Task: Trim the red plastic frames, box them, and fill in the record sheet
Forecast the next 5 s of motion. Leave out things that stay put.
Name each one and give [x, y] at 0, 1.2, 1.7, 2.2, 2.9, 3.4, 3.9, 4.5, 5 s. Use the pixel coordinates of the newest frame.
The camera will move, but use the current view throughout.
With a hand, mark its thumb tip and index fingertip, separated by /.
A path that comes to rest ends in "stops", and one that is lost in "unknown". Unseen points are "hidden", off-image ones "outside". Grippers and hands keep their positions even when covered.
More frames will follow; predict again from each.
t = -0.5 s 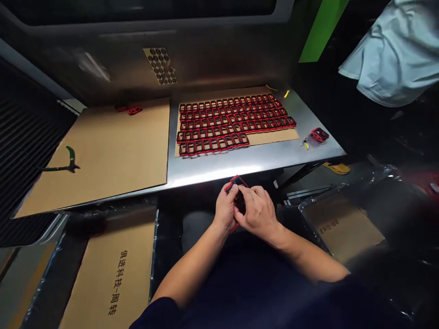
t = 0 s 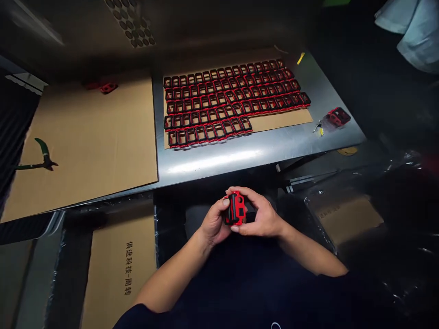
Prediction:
red and black plastic frame: [238, 208] [229, 216] [227, 214] [223, 217] [225, 212] [223, 219] stops
red and black plastic frame: [228, 210] [217, 228] [214, 226] [211, 230] [212, 241] [210, 229] stops
left hand: [232, 199]/[239, 201] [231, 232]/[224, 201] [230, 228]/[223, 201] [226, 231]/[221, 204] [222, 223]/[223, 208] [230, 228]/[226, 211] [230, 234]/[216, 209] [222, 231]/[213, 207] [223, 231]/[203, 202]
right hand: [235, 227]/[231, 188] [233, 231]/[220, 200] [234, 221]/[226, 219] [231, 223]/[220, 218] [225, 222]/[222, 219] [228, 226]/[225, 228] [228, 224]/[221, 224] [229, 226]/[220, 217] [223, 225]/[219, 216]

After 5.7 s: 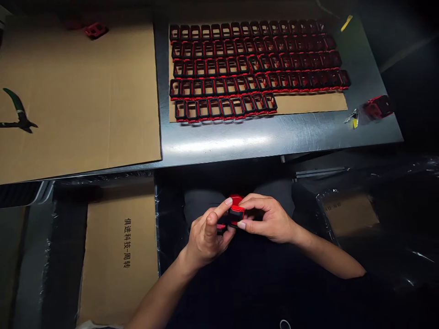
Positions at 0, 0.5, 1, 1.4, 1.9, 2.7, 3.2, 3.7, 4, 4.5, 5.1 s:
red and black plastic frame: [236, 214] [236, 223] [233, 215] [235, 216] [233, 216] [234, 214] [222, 207] [225, 206] [230, 210] [243, 223] [244, 222]
red and black plastic frame: [222, 228] [220, 233] [219, 225] [225, 226] [221, 224] [222, 225] [211, 218] [216, 214] [218, 218] [227, 231] [227, 229]
metal nail clipper: [353, 118] [353, 118] [353, 118] [353, 118] [353, 118] [353, 118] [353, 118] [353, 118] [353, 118] [261, 226] [258, 226]
left hand: [232, 220]/[213, 219] [239, 235]/[213, 208] [244, 231]/[211, 189] [238, 227]/[230, 193] [237, 229]/[230, 198] [237, 226]/[232, 198] [229, 216]/[218, 191] [231, 214]/[220, 190] [235, 218]/[225, 191] [249, 244]/[241, 201] [249, 244]/[240, 200]
right hand: [238, 226]/[233, 215] [241, 219]/[231, 213] [241, 218]/[232, 216] [239, 218]/[235, 209] [240, 218]/[229, 209] [237, 217]/[233, 213] [285, 168]/[281, 166] [354, 128]/[358, 126] [354, 120]/[362, 122] [260, 241]/[259, 236] [254, 243]/[254, 237]

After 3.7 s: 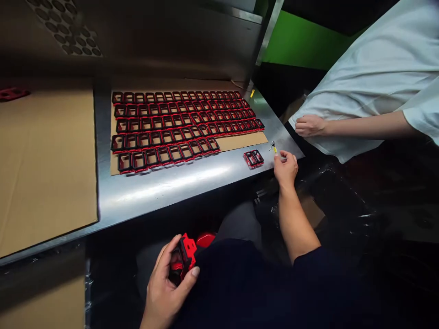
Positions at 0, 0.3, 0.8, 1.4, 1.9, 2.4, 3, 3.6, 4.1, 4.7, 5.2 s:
red and black plastic frame: [187, 253] [191, 256] [203, 265] [204, 264] [205, 267] [192, 272] [187, 271] [199, 269] [199, 259] [197, 260] [194, 258]
red and black plastic frame: [176, 267] [179, 272] [187, 283] [187, 281] [189, 282] [179, 286] [174, 286] [187, 284] [184, 283] [185, 277] [180, 278]
metal nail clipper: [274, 148] [273, 149] [221, 261] [218, 263] [219, 267] [208, 241] [211, 173] stops
left hand: [193, 260]/[180, 236] [198, 263]/[184, 236] [214, 288]/[197, 242] [214, 288]/[197, 241] [216, 293]/[199, 243] [204, 289]/[186, 248] [203, 288]/[177, 253] [203, 278]/[196, 246] [200, 282]/[193, 242] [211, 273]/[194, 241] [198, 268]/[185, 241]
right hand: [275, 156]/[277, 153] [274, 149]/[279, 150] [222, 279]/[220, 274] [217, 283]/[216, 277] [217, 283]/[217, 281] [213, 242]/[214, 236] [206, 238]/[209, 238] [194, 270]/[204, 274] [201, 278]/[205, 267] [201, 268]/[200, 271] [207, 262]/[198, 252]

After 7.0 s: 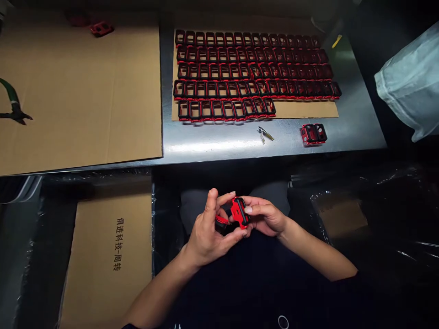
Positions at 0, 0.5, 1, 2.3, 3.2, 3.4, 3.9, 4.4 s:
red and black plastic frame: [239, 212] [235, 211] [236, 215] [230, 221] [206, 222] [129, 214] hidden hidden
red and black plastic frame: [222, 224] [217, 224] [221, 226] [216, 227] [197, 227] [138, 228] hidden hidden
left hand: [244, 228]/[214, 187] [237, 226]/[212, 185] [235, 229]/[215, 190] [239, 240]/[223, 209] [212, 237]/[195, 209] [141, 206]/[130, 206] [98, 194]/[90, 199] [108, 193]/[98, 195]
right hand: [245, 211]/[231, 207] [245, 212]/[231, 200] [245, 219]/[231, 201] [237, 222]/[232, 209] [230, 220]/[227, 211] [231, 213]/[231, 205] [235, 208]/[236, 201] [229, 208]/[230, 201]

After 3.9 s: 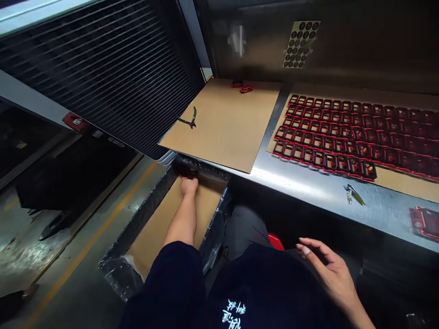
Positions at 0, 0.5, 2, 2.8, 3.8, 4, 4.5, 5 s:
left hand: [195, 176]/[189, 177] [199, 177]/[193, 176] [309, 233]/[310, 234] [299, 276]/[304, 227] [313, 278]/[311, 239] [308, 270]/[313, 237] [300, 265]/[311, 236] [298, 264]/[302, 225]
right hand: [302, 247]/[298, 241] [294, 244]/[291, 238] [303, 265]/[307, 251] [316, 266]/[305, 254] [317, 262]/[311, 261] [324, 262]/[318, 258] [316, 262]/[306, 251] [318, 262]/[307, 254]

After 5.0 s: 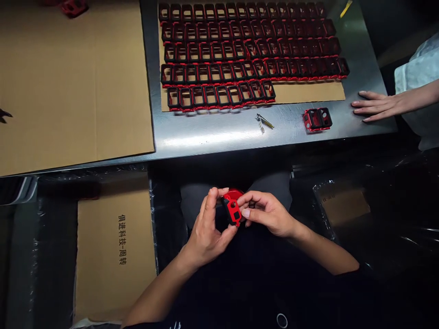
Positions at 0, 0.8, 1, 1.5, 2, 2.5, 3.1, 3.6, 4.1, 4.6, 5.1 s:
red and black plastic frame: [233, 210] [232, 212] [231, 211] [106, 86] [89, 56] stops
pair of red and black plastic frames: [317, 120] [317, 120] [317, 120] [317, 120] [317, 120] [290, 146] [234, 207] [237, 211] [238, 213] [237, 214] [235, 215]
left hand: [233, 220]/[214, 189] [234, 222]/[214, 188] [234, 224]/[229, 192] [98, 79]/[75, 76] [174, 88]/[173, 106] [260, 179]/[252, 161] [229, 201]/[231, 196] [240, 214]/[237, 209] [242, 219]/[239, 208] [243, 222]/[237, 209] [237, 221]/[237, 205]
right hand: [241, 213]/[235, 207] [235, 211]/[230, 205] [235, 210]/[231, 203] [247, 199]/[244, 195] [306, 146]/[313, 139] [278, 151]/[304, 126] [233, 228]/[229, 185] [237, 234]/[233, 187] [238, 231]/[233, 191] [246, 232]/[239, 189] [250, 214]/[241, 217]

